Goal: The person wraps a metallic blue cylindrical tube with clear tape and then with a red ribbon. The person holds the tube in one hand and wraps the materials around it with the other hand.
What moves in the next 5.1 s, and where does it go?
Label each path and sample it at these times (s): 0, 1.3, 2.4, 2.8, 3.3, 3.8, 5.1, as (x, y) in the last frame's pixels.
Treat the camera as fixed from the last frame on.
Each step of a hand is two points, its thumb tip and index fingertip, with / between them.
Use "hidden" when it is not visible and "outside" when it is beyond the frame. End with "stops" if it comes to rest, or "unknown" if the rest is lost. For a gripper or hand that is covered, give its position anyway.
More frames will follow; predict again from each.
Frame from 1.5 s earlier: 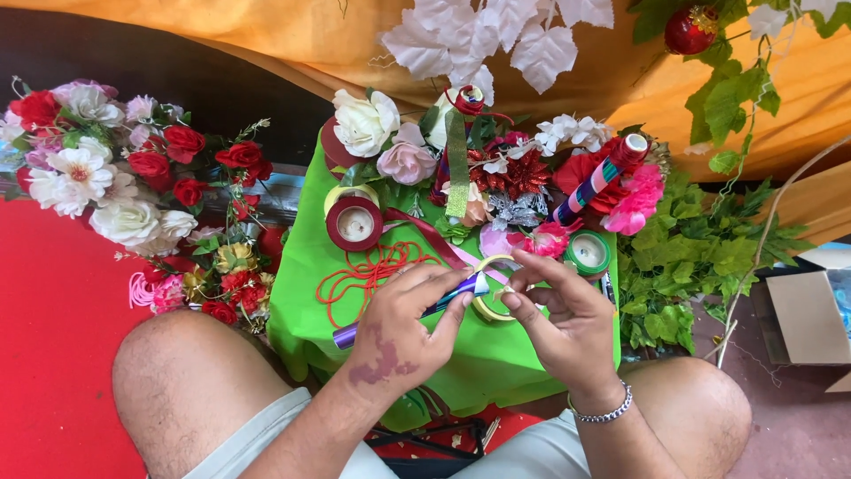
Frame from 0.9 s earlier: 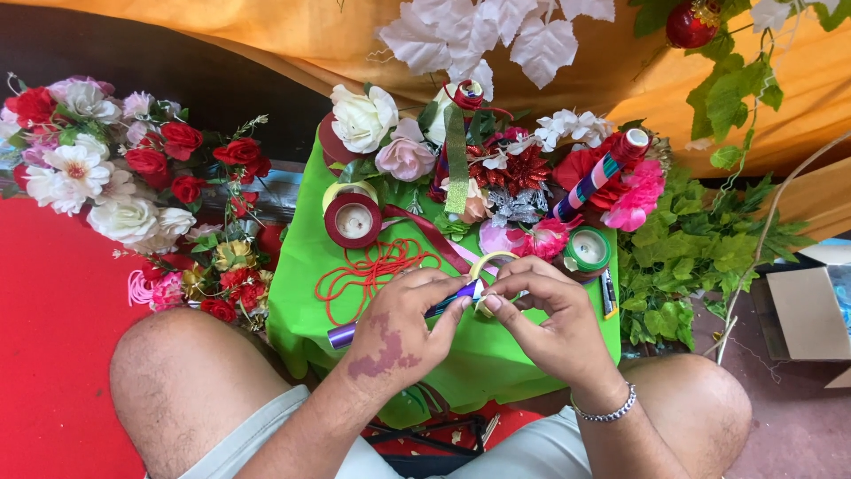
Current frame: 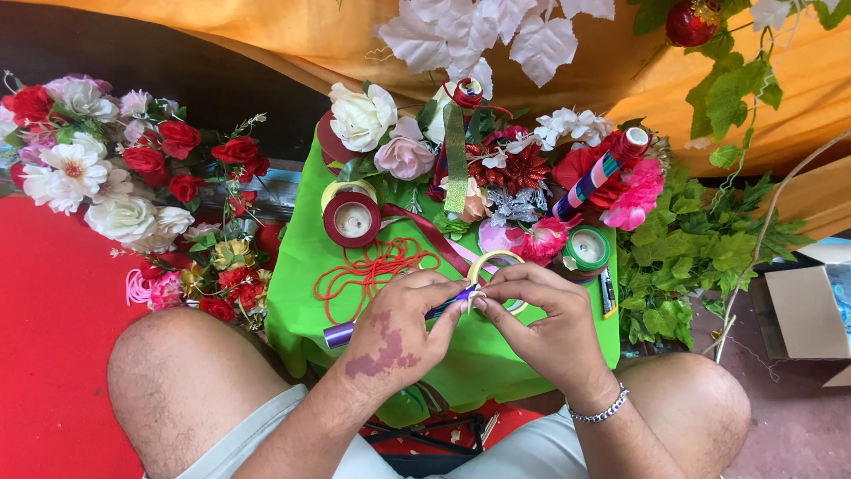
left hand: (460, 304)/(472, 288) (455, 315)/(461, 298) (469, 313)/(472, 295) (470, 320)/(471, 306) (469, 316)/(470, 301) (473, 305)/(478, 296) (468, 306)/(471, 306)
right hand: (481, 299)/(478, 294) (475, 310)/(477, 293) (480, 308)/(479, 296) (480, 314)/(482, 312) (478, 308)/(478, 307) (482, 306)/(483, 296) (478, 299)/(485, 300)

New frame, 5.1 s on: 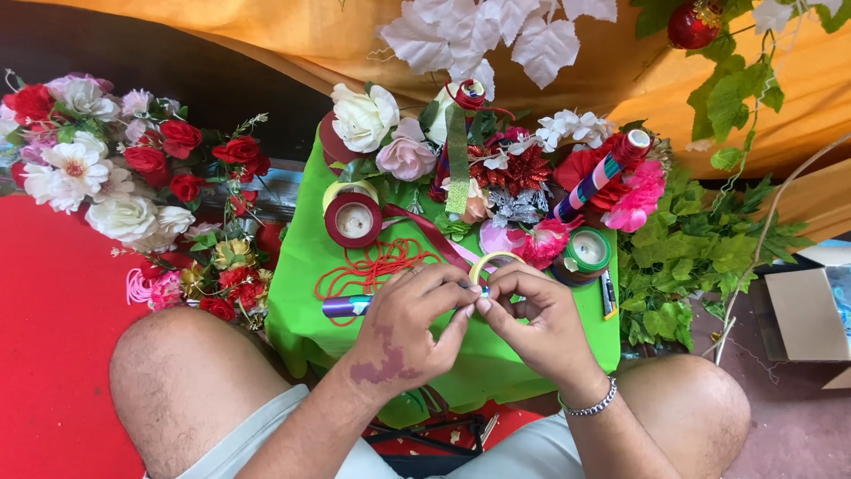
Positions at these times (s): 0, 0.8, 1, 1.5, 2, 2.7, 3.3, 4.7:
metallic blue and purple tube: (404, 301) (401, 298) (404, 299) (406, 298) (404, 298) (402, 297) (440, 300) (451, 319)
left hand: (468, 306)/(471, 307) (466, 298)/(471, 286) (468, 297)/(472, 288) (470, 299)/(478, 291) (474, 298)/(477, 291) (467, 300)/(471, 296) (465, 290)/(473, 282) (487, 309)/(480, 322)
right hand: (478, 300)/(485, 301) (483, 292)/(484, 284) (485, 293)/(488, 285) (492, 290)/(490, 295) (489, 292)/(492, 294) (481, 302)/(487, 288) (513, 292)/(513, 258) (492, 299)/(491, 284)

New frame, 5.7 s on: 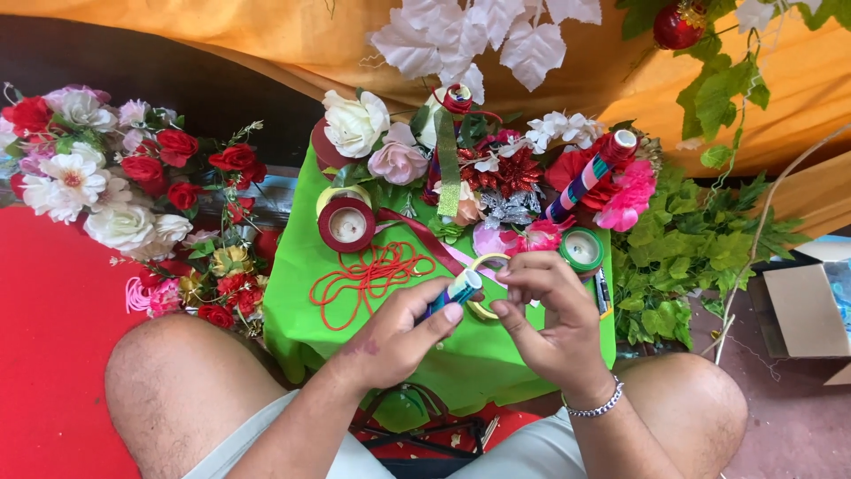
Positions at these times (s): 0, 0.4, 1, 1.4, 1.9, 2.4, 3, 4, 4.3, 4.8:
metallic blue and purple tube: (437, 306) (442, 343) (448, 358) (448, 362) (453, 343) (452, 346) (422, 296) (404, 271) stops
left hand: (457, 306)/(468, 315) (456, 304)/(485, 344) (460, 322)/(487, 369) (461, 317)/(493, 364) (474, 316)/(482, 310) (477, 314)/(483, 304) (424, 262)/(402, 249) (380, 245)/(374, 235) (362, 236)/(374, 232) (363, 239)/(369, 233)
right hand: (497, 298)/(501, 276) (490, 314)/(508, 279) (492, 339)/(494, 318) (493, 325)/(486, 300) (510, 286)/(499, 252) (496, 296)/(492, 272) (509, 289)/(490, 254) (471, 323)/(446, 309) (474, 335)/(453, 306) (450, 345)/(456, 302)

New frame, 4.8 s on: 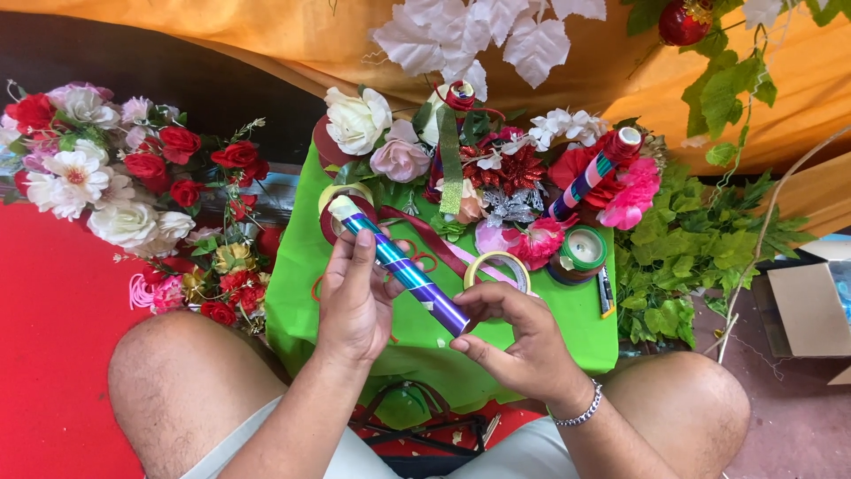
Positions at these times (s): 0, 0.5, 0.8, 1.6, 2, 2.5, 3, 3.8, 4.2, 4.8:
metallic blue and purple tube: (402, 267) (387, 265) (368, 261) (358, 264) (383, 260) (389, 256) (374, 248) (429, 286) (424, 286) (438, 301)
yellowish roll of clear tape: (497, 283) (497, 283) (497, 283) (545, 312) (543, 315) stops
dark red ribbon strip: (428, 236) (428, 236) (428, 236) (428, 236) (428, 236) (428, 236) (432, 253) (498, 302) (475, 321) (459, 305)
left hand: (365, 236)/(371, 230) (385, 260)/(390, 232) (362, 252)/(381, 230) (355, 248)/(377, 229) (378, 257)/(399, 245) (381, 260)/(401, 244) (368, 250)/(387, 235) (445, 289)/(453, 265) (442, 286)/(449, 264) (459, 296)/(462, 281)
right hand: (451, 343)/(457, 300) (554, 269)/(545, 239) (522, 264)/(523, 245) (533, 341)/(545, 327) (510, 296)/(508, 286) (479, 295)/(486, 285) (479, 283)/(477, 276) (539, 299)/(549, 294) (551, 298)/(549, 294) (504, 296)/(510, 259)

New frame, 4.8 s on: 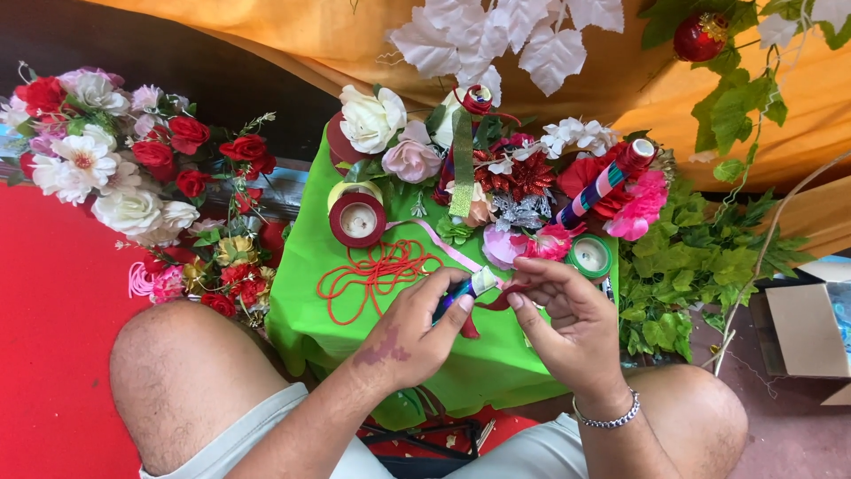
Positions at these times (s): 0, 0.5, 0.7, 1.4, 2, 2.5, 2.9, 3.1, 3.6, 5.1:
metallic blue and purple tube: (447, 302) (449, 307) (449, 301) (455, 315) (458, 318) (458, 315) (462, 308) (460, 312) (457, 342) (438, 328)
dark red ribbon strip: (493, 303) (476, 308) (478, 301) (482, 303) (485, 303) (480, 310) (473, 297) (476, 304) (502, 308) (484, 292)
left hand: (468, 299)/(471, 283) (475, 298)/(483, 297) (466, 288)/(474, 298) (461, 287)/(469, 300) (464, 290)/(471, 308) (463, 284)/(468, 313) (467, 291)/(460, 319) (464, 288)/(466, 312) (496, 338)/(476, 345) (481, 303)/(482, 328)
right hand: (513, 300)/(520, 264) (489, 298)/(501, 262) (474, 317)/(496, 282) (490, 305)/(492, 303) (511, 305)/(511, 300) (492, 321)/(493, 317) (489, 312)/(499, 320) (486, 321)/(492, 325) (517, 297)/(513, 300) (496, 315)/(506, 286)

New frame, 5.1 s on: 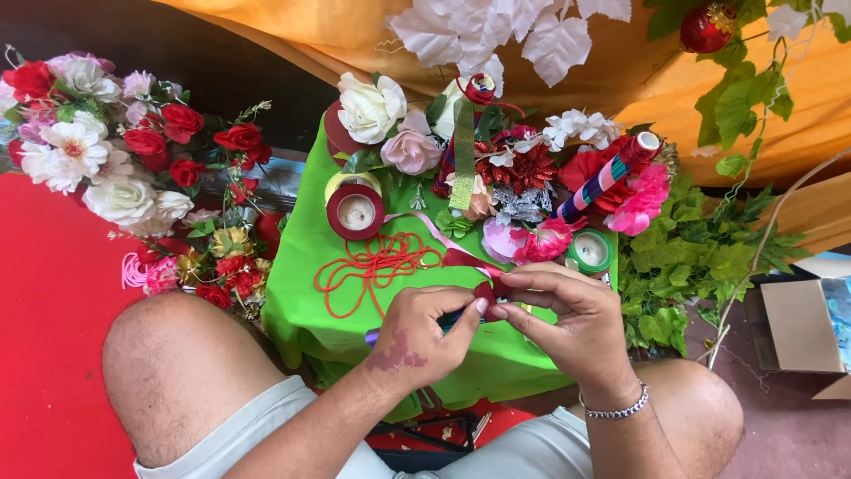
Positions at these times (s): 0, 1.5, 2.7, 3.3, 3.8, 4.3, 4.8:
metallic blue and purple tube: (437, 322) (452, 297) (453, 360) (452, 304) (439, 339) (447, 344) (447, 345)
dark red ribbon strip: (488, 286) (480, 282) (471, 362) (480, 294) (467, 302) (481, 303) (481, 303)
left hand: (482, 297)/(483, 322) (456, 270)/(452, 301) (483, 326)/(480, 305) (474, 300)/(478, 297) (453, 289)/(474, 298) (468, 296)/(481, 317) (466, 297)/(487, 325)
right hand: (496, 309)/(507, 279) (505, 314)/(498, 297) (489, 361)/(474, 334) (485, 312)/(494, 305) (486, 330)/(502, 295) (503, 303)/(512, 304) (515, 297)/(528, 296)

